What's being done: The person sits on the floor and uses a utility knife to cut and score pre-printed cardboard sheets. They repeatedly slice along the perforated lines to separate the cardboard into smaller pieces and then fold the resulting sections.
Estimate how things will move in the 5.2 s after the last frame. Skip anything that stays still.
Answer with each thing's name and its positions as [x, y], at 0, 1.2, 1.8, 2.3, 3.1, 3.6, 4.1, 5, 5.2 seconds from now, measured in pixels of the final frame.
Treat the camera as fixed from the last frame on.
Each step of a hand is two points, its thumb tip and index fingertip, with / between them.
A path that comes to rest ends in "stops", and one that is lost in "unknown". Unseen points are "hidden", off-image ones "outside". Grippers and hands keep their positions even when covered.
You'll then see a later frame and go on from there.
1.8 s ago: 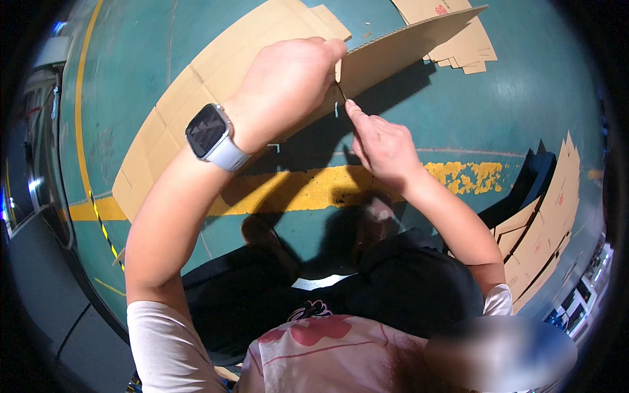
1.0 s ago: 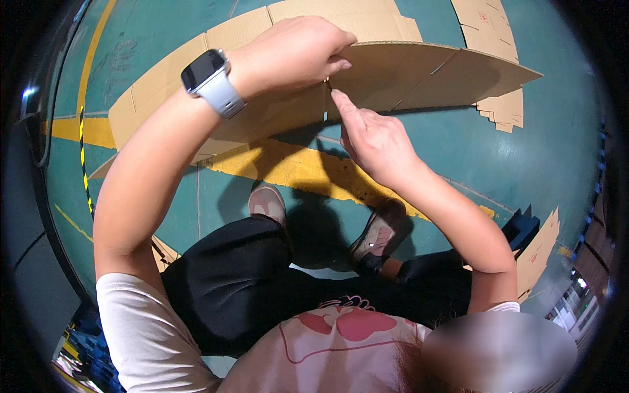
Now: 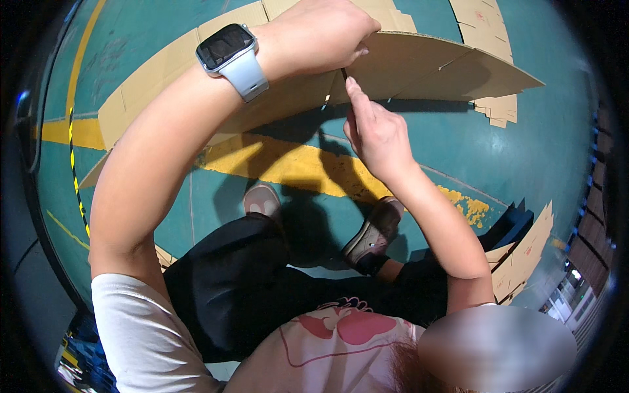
dark flat knife blade: [345, 76] [166, 113] [148, 95] [157, 90] [156, 95] [159, 94] [161, 89] hidden hidden
slotted brown cardboard sheet: [324, 84] [181, 56] [149, 76] [147, 82] [153, 83] [153, 83] [160, 75] [172, 61] [171, 68]
left hand: [360, 47]/[357, 32] [147, 76]/[140, 74] [147, 53]/[139, 60] [142, 56]/[139, 62] [147, 54]/[143, 58] [147, 54]/[142, 60] unknown
right hand: [353, 119]/[350, 81] [211, 146]/[180, 116] [181, 125]/[147, 102] [175, 120]/[158, 97] [180, 124]/[155, 103] [184, 126]/[160, 105] [182, 118]/[161, 97] [167, 103]/[174, 98] [171, 104]/[178, 101]

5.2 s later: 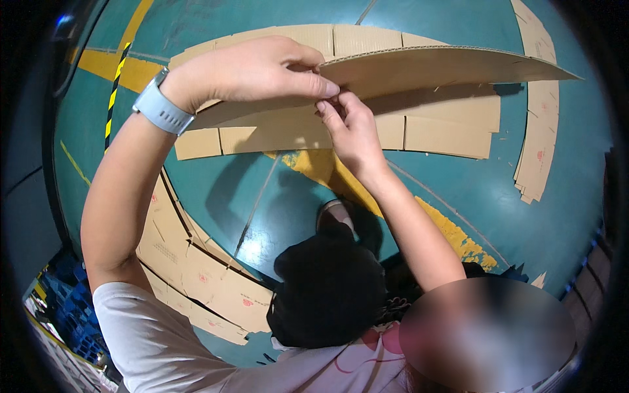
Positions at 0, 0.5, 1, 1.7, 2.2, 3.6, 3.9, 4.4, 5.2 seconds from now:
slotted brown cardboard sheet: [354, 77] [354, 83] [354, 75] [357, 78] [359, 87] [430, 76] [442, 86] [446, 91] [466, 74]
left hand: [330, 90]/[303, 79] [338, 96]/[320, 79] [329, 86]/[317, 76] [324, 86]/[316, 80] [328, 95]/[318, 88] [491, 48]/[468, 56] [499, 68]/[464, 67] [492, 76]/[460, 70] [441, 71]/[450, 60]
right hand: [321, 105]/[324, 104] [323, 103]/[320, 106] [325, 90]/[312, 100] [324, 91]/[319, 101] [327, 101]/[316, 103] [443, 71]/[457, 63] [444, 86]/[460, 74] [453, 85]/[453, 79] [446, 95]/[461, 94]

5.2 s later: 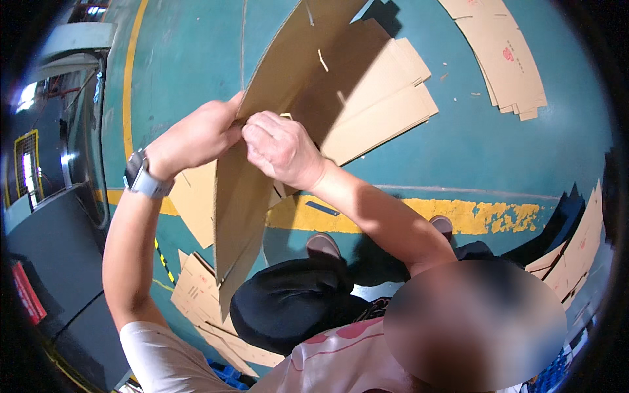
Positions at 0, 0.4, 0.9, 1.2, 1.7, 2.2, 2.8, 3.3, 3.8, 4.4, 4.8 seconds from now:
slotted brown cardboard sheet: [263, 106] [264, 114] [269, 112] [270, 112] [267, 111] [264, 112] [270, 112] [275, 113] [277, 104] [273, 103] [261, 107]
left hand: [237, 134]/[252, 104] [258, 69]/[270, 63] [272, 65]/[282, 68] [279, 72]/[282, 72] [278, 68]/[280, 69] [272, 78]/[265, 74] [282, 68]/[274, 68] [285, 66]/[279, 65] [293, 50]/[286, 48] [284, 46]/[279, 50] [265, 61]/[241, 75]
right hand: [251, 147]/[252, 139] [293, 89]/[306, 76] [294, 89]/[307, 73] [293, 90]/[308, 74] [293, 92]/[307, 74] [290, 92]/[306, 75] [297, 69]/[295, 74] [293, 65]/[299, 68] [299, 69]/[302, 69] [293, 52]/[300, 50] [343, 18]/[346, 22]

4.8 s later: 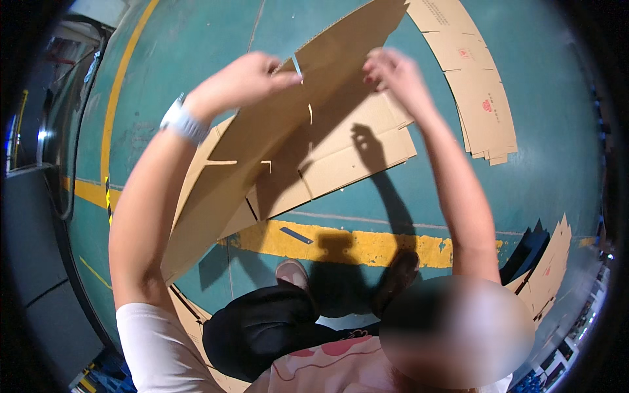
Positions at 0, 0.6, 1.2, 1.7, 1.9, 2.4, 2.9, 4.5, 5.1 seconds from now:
slotted brown cardboard sheet: [270, 123] [421, 12] [472, 72] [429, 61] stops
stack of flat cardboard sheets: [300, 162] [300, 162] [300, 162] [300, 162] [300, 162] [300, 162] [280, 151] [216, 69] [281, 135]
left hand: [299, 79]/[268, 86] [178, 78]/[177, 71] [301, 123]/[299, 113] [245, 158]/[230, 122] [249, 148]/[235, 110] [250, 143]/[237, 115] [254, 139]/[234, 116] [96, 157]/[125, 125] [234, 140]/[232, 138]
right hand: [369, 59]/[368, 63] [551, 72]/[538, 67] [486, 155]/[480, 150] [408, 181]/[416, 180] [356, 181]/[366, 188] [353, 174]/[348, 183] [343, 176]/[346, 185] unknown

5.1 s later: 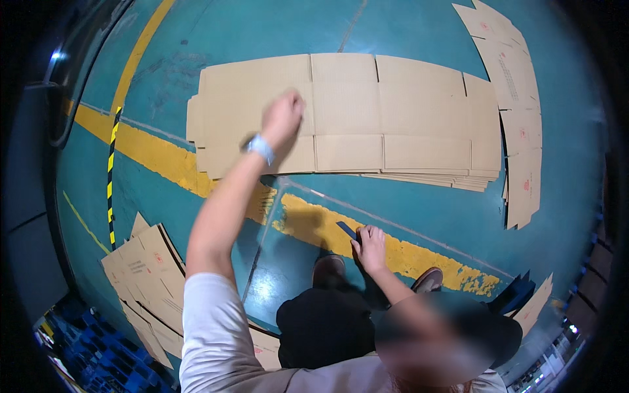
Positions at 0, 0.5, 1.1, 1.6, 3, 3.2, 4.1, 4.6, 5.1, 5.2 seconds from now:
dark flat knife blade: [349, 232] [348, 233] [335, 200] hidden [350, 249] [350, 249] [350, 249] [354, 245] [360, 251] [361, 251]
slotted brown cardboard sheet: [344, 113] [346, 113] [349, 125] [353, 146] [362, 194] [358, 205] [364, 187] [363, 182] [363, 173] [364, 173]
left hand: [303, 111]/[300, 108] [287, 92]/[288, 58] [283, 105]/[280, 74] [281, 128]/[273, 99] [297, 214]/[305, 209] [308, 226]/[320, 211] [318, 182]/[321, 152] [305, 158]/[305, 136] [317, 155]/[307, 127] [316, 155]/[307, 127]
right hand: [356, 242]/[360, 233] [352, 241]/[358, 235] [336, 211]/[340, 206] [348, 199]/[342, 204] [429, 185]/[427, 182] [431, 196]/[419, 186] [370, 242]/[372, 229] [356, 244]/[359, 238] [378, 251]/[371, 244] [380, 249]/[375, 244]

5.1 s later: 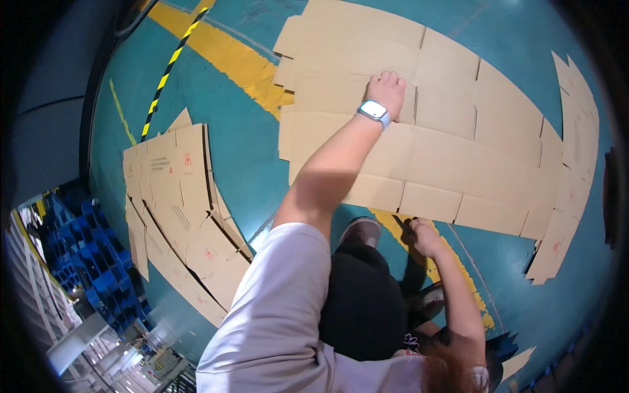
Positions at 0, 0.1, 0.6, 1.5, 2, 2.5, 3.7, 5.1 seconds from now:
dark flat knife blade: [403, 226] [404, 226] [432, 212] [475, 185] [462, 192] [464, 203] [533, 250] [551, 239]
slotted brown cardboard sheet: [432, 152] [434, 153] [444, 138] [475, 167] [471, 174] [473, 177] [486, 197] [520, 220]
left hand: [396, 117]/[397, 87] [396, 116]/[398, 86] [432, 99]/[439, 79] [453, 138]/[456, 126] [456, 153]/[460, 144] [455, 154]/[459, 149] [520, 187]/[510, 142] [542, 211]/[533, 190]
right hand: [413, 237]/[409, 228] [416, 237]/[413, 229] [437, 225]/[441, 223] [444, 196]/[464, 163] [437, 204]/[455, 173] [443, 207]/[462, 177] [519, 253]/[525, 225] [511, 234]/[530, 215]

